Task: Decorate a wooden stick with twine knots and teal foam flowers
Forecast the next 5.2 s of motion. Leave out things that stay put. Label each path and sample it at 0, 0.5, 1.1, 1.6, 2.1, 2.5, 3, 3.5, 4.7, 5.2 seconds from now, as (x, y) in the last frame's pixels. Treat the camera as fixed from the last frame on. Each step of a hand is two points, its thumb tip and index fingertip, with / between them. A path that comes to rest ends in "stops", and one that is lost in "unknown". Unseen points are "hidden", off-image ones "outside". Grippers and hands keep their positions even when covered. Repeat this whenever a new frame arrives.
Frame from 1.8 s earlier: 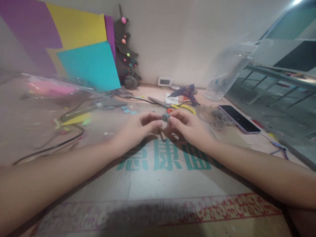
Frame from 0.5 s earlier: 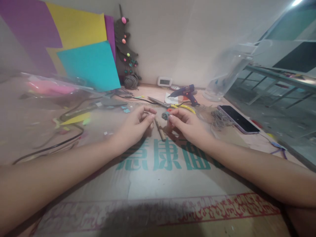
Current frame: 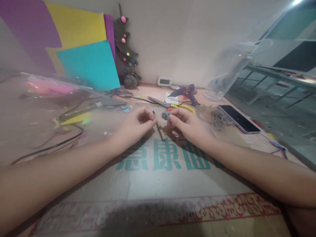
dark blue hot glue gun: (186, 92) (186, 92) (186, 92) (186, 92) (186, 92) (186, 92) (186, 92) hidden (191, 122) (191, 123)
left hand: (157, 121)/(153, 122) (163, 121)/(163, 122) (161, 120)/(160, 127) (165, 124)/(163, 124) (159, 118)/(163, 121) (161, 122)/(161, 124) (161, 119)/(159, 123) (162, 120)/(159, 123) (159, 118)/(156, 121) (158, 118)/(155, 121)
right hand: (166, 116)/(170, 121) (166, 119)/(169, 123) (166, 117)/(169, 124) (166, 117)/(170, 125) (165, 118)/(168, 126) (166, 118)/(168, 126) (191, 96)/(193, 100) unknown

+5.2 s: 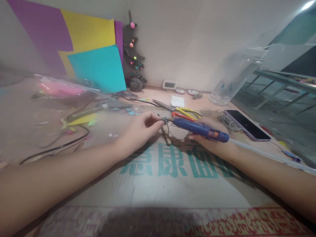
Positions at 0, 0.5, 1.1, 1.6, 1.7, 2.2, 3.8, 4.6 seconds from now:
dark blue hot glue gun: (199, 129) (199, 129) (199, 129) (199, 128) (199, 128) (199, 129) (202, 85) (193, 96)
right hand: (185, 134)/(192, 131) (185, 133)/(193, 132) (186, 133)/(194, 132) (186, 132)/(194, 131) (186, 132)/(195, 132) (186, 132)/(195, 132) (198, 91)/(197, 93) (201, 105)/(201, 106)

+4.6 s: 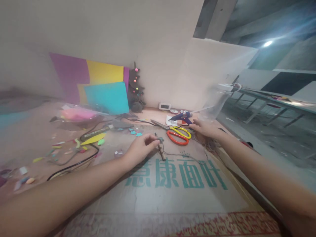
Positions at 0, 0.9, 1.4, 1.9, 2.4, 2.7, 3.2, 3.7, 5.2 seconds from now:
small twine coil with teal foam flower: (161, 140) (159, 138) (161, 140) (162, 142) (163, 142) (165, 144) (163, 142) (164, 146) (164, 145)
left hand: (160, 141)/(158, 144) (159, 139)/(156, 142) (160, 141)/(157, 144) (160, 143)/(158, 146) (161, 143)/(160, 147) (163, 144)/(162, 149) (162, 144)/(162, 145) (163, 145)/(162, 152) (162, 145)/(164, 149)
right hand: (190, 124)/(191, 125) (165, 142)/(165, 138) (168, 143)/(166, 144) (167, 144)/(167, 145) (167, 144)/(166, 145) (168, 144)/(167, 145) (166, 146)/(165, 148) (167, 146)/(166, 148) (168, 143)/(166, 144)

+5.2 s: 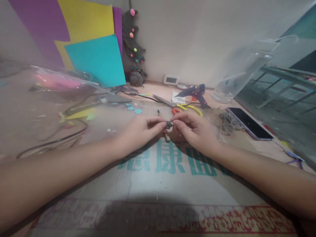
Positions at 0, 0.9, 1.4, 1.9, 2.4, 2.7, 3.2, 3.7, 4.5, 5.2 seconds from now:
left hand: (167, 124)/(169, 130) (167, 122)/(169, 130) (165, 120)/(168, 129) (166, 121)/(169, 128) (167, 122)/(169, 129) (169, 122)/(170, 129) (169, 123)/(168, 124) (170, 121)/(165, 129) (158, 113)/(164, 119) (169, 123)/(166, 125)
right hand: (174, 122)/(172, 123) (170, 124)/(167, 118) (166, 129)/(178, 122) (170, 123)/(171, 119) (170, 121)/(169, 120) (169, 121)/(169, 120) (170, 119)/(172, 123) (167, 123)/(172, 126) (169, 120)/(174, 124) (169, 119)/(173, 123)

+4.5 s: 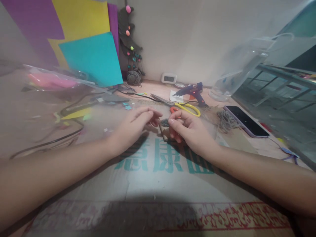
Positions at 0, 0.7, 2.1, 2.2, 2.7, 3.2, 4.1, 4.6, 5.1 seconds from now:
left hand: (155, 112)/(161, 118) (167, 122)/(164, 124) (165, 124)/(162, 126) (164, 121)/(160, 125) (165, 124)/(161, 127) (165, 124)/(161, 126) (166, 125)/(162, 127) (163, 122)/(161, 126) (163, 120)/(160, 124)

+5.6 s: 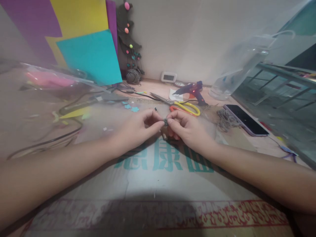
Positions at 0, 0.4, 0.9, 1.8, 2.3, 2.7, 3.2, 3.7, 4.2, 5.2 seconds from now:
small twine coil with teal foam flower: (165, 122) (167, 123) (166, 120) (165, 119) (166, 120) (165, 119) (167, 117) (167, 119) (173, 110) (169, 115)
left hand: (164, 123)/(162, 127) (164, 123)/(161, 127) (165, 123)/(162, 125) (164, 118)/(163, 123) (164, 123)/(163, 120) (160, 116)/(159, 119) (165, 122)/(160, 119) (163, 122)/(161, 123) (158, 116)/(157, 118) (158, 114)/(158, 128)
right hand: (164, 119)/(168, 123) (167, 117)/(168, 123) (166, 119)/(169, 121) (165, 117)/(168, 121) (164, 118)/(171, 123) (165, 117)/(172, 122) (169, 115)/(174, 120) (167, 118)/(172, 122) (175, 109)/(179, 114) (171, 113)/(174, 117)

